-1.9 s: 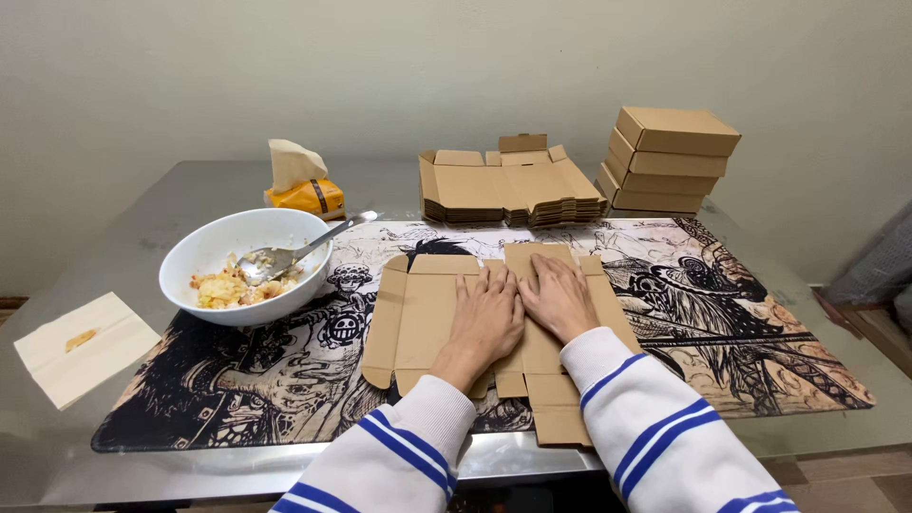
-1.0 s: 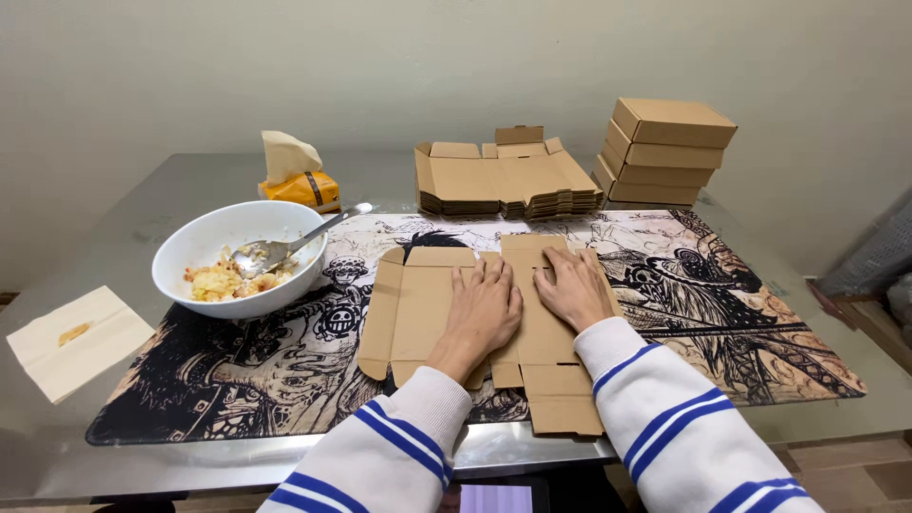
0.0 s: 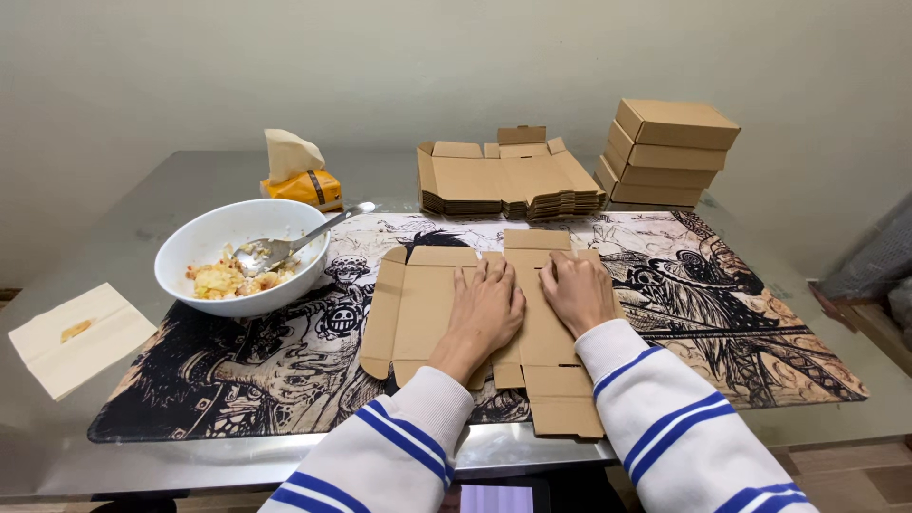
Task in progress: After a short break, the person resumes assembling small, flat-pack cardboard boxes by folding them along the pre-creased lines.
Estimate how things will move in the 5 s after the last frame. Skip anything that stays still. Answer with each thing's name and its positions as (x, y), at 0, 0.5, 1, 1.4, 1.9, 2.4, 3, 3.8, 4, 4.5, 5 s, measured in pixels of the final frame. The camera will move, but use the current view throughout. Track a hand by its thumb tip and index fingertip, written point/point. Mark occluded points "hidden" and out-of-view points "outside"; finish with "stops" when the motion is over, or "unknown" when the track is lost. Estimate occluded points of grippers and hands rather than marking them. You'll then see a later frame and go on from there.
left hand: (519, 290)/(512, 266) (519, 291)/(512, 267) (520, 290)/(513, 266) (519, 291)/(513, 267) (526, 294)/(526, 285) (526, 292)/(525, 288) (526, 292)/(526, 286) (523, 290)/(522, 286) (518, 293)/(513, 292) (524, 292)/(516, 272) (523, 293)/(515, 272)
right hand: (549, 265)/(551, 259) (551, 270)/(552, 272) (569, 276)/(555, 265) (571, 273)/(563, 269) (581, 271)/(573, 266) (596, 268)/(592, 267) (586, 272)/(578, 268) (587, 296)/(576, 286) (592, 299)/(576, 282) (583, 293)/(567, 271) (591, 299)/(571, 281)

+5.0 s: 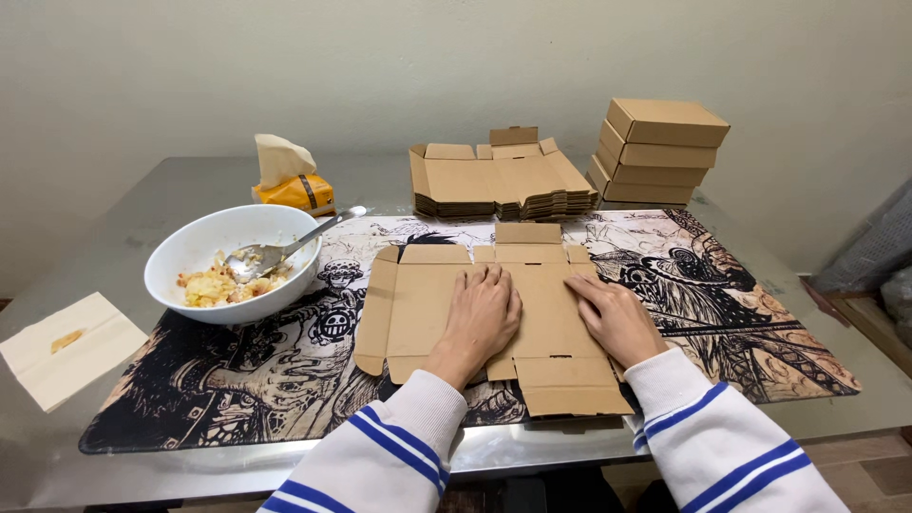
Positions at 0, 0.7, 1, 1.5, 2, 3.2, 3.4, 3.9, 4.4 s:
right hand: (584, 299)/(564, 282) (586, 302)/(566, 272) (590, 307)/(569, 275) (594, 316)/(573, 287) (597, 323)/(579, 291) (608, 351)/(600, 294) (602, 355)/(594, 299) (585, 350)/(577, 301) (593, 330)/(575, 299)

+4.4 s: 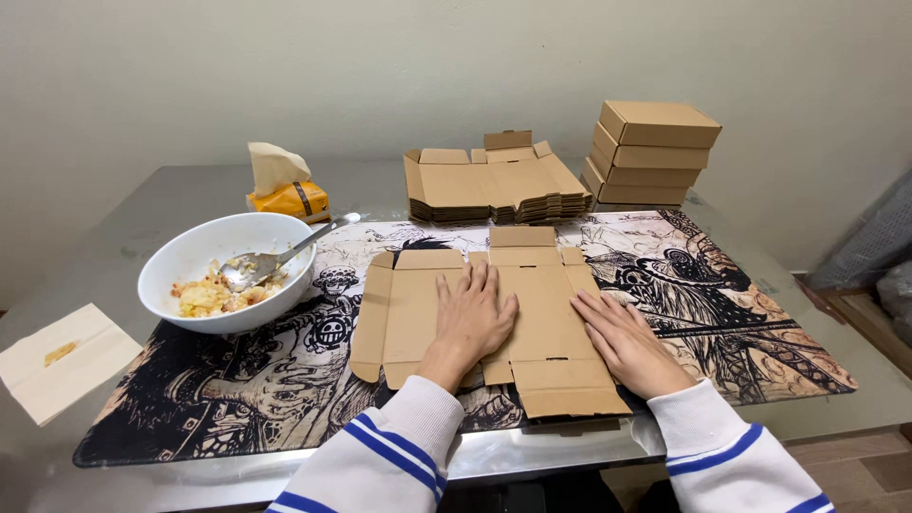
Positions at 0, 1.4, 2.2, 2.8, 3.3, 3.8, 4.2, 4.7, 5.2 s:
left hand: (513, 297)/(493, 269) (509, 292)/(496, 269) (510, 294)/(496, 270) (510, 294)/(495, 269) (515, 294)/(495, 268) (521, 297)/(493, 266) (534, 315)/(513, 286) (536, 316)/(502, 281) (553, 348)/(542, 309)
right hand: (589, 332)/(570, 302) (589, 332)/(566, 304) (589, 332)/(566, 305) (589, 332)/(565, 304) (589, 331)/(564, 304) (589, 331)/(566, 305) (589, 329)/(569, 301) (596, 355)/(579, 314) (599, 348)/(586, 309)

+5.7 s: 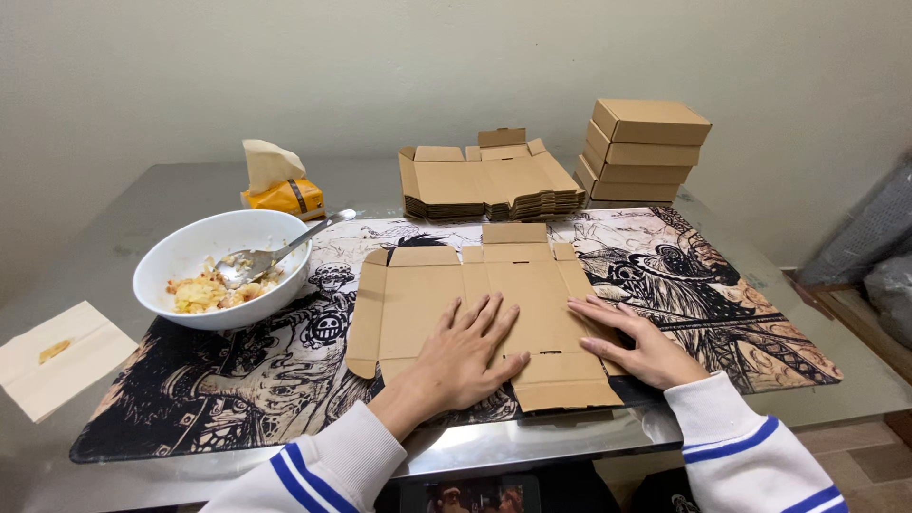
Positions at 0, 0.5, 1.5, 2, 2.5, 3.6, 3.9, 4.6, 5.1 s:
left hand: (526, 357)/(517, 309) (524, 354)/(522, 310) (544, 355)/(513, 296) (544, 352)/(515, 295) (543, 351)/(516, 296) (536, 405)/(523, 306) (536, 404)/(521, 306) (538, 404)/(522, 306) (531, 396)/(523, 307)
right hand: (581, 344)/(568, 305) (556, 346)/(549, 307) (567, 386)/(559, 309) (537, 383)/(547, 309) (516, 382)/(541, 314) (580, 382)/(581, 305) (577, 381)/(579, 303) (534, 383)/(538, 311) (534, 380)/(537, 312)

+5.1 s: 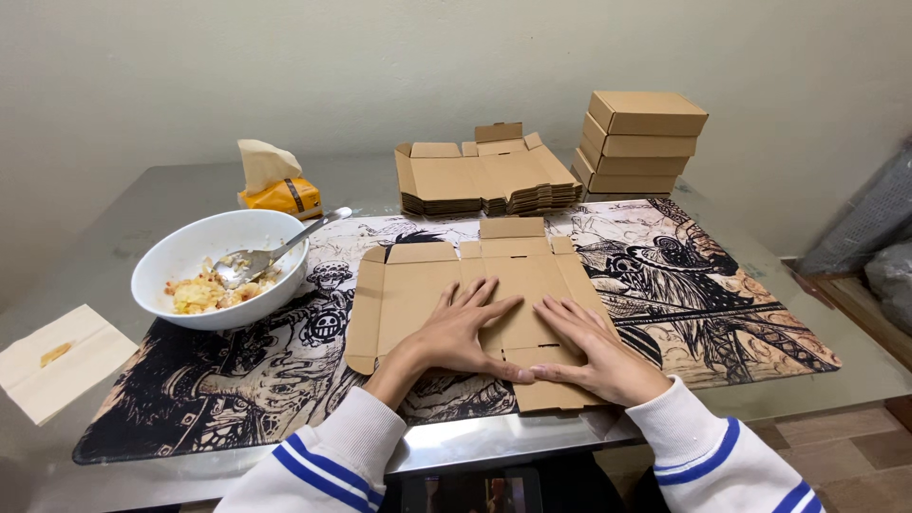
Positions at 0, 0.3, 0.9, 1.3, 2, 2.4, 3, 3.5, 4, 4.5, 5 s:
left hand: (529, 390)/(520, 301) (527, 389)/(519, 300) (529, 388)/(519, 301) (531, 387)/(518, 301) (504, 347)/(500, 302) (441, 357)/(449, 321) (460, 381)/(478, 348) (470, 389)/(483, 347) (471, 393)/(484, 347) (467, 388)/(475, 358) (467, 388)/(476, 356)
right hand: (533, 373)/(534, 306) (536, 375)/(534, 309) (559, 370)/(558, 303) (521, 343)/(532, 304) (516, 338)/(526, 301) (508, 340)/(518, 302) (488, 347)/(493, 304) (488, 346)/(481, 309) (485, 352)/(481, 309) stops

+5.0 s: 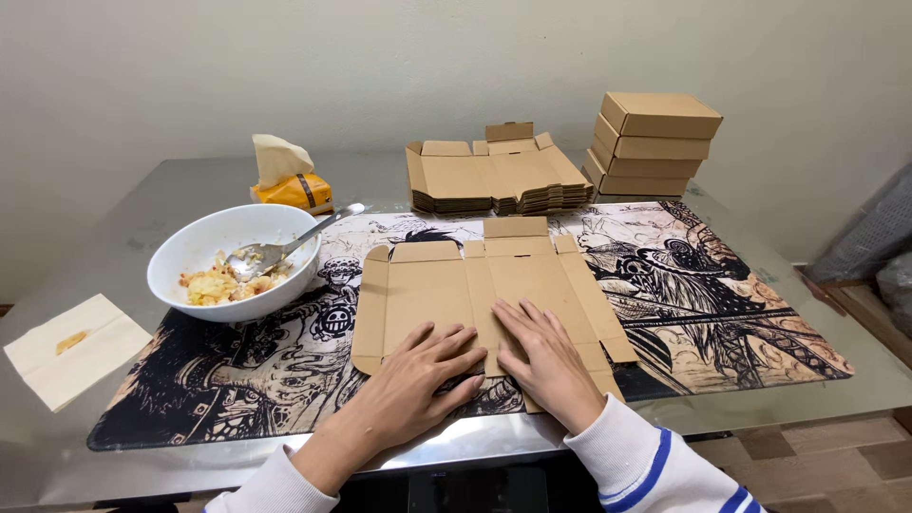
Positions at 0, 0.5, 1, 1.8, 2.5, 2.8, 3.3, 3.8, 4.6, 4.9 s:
left hand: (478, 385)/(486, 354) (478, 386)/(488, 355) (476, 377)/(482, 356) (491, 407)/(477, 345) (482, 398)/(463, 352) (479, 392)/(457, 361) (477, 390)/(458, 364) (481, 393)/(458, 361) (450, 363)/(436, 373) (453, 370)/(436, 362)
right hand: (500, 354)/(492, 305) (499, 348)/(492, 305) (490, 351)/(493, 305) (492, 350)/(495, 306) (490, 348)/(496, 306) (490, 349)/(495, 306) (491, 349)/(494, 307) (490, 347)/(493, 306) (493, 345)/(495, 311) (493, 338)/(500, 347)

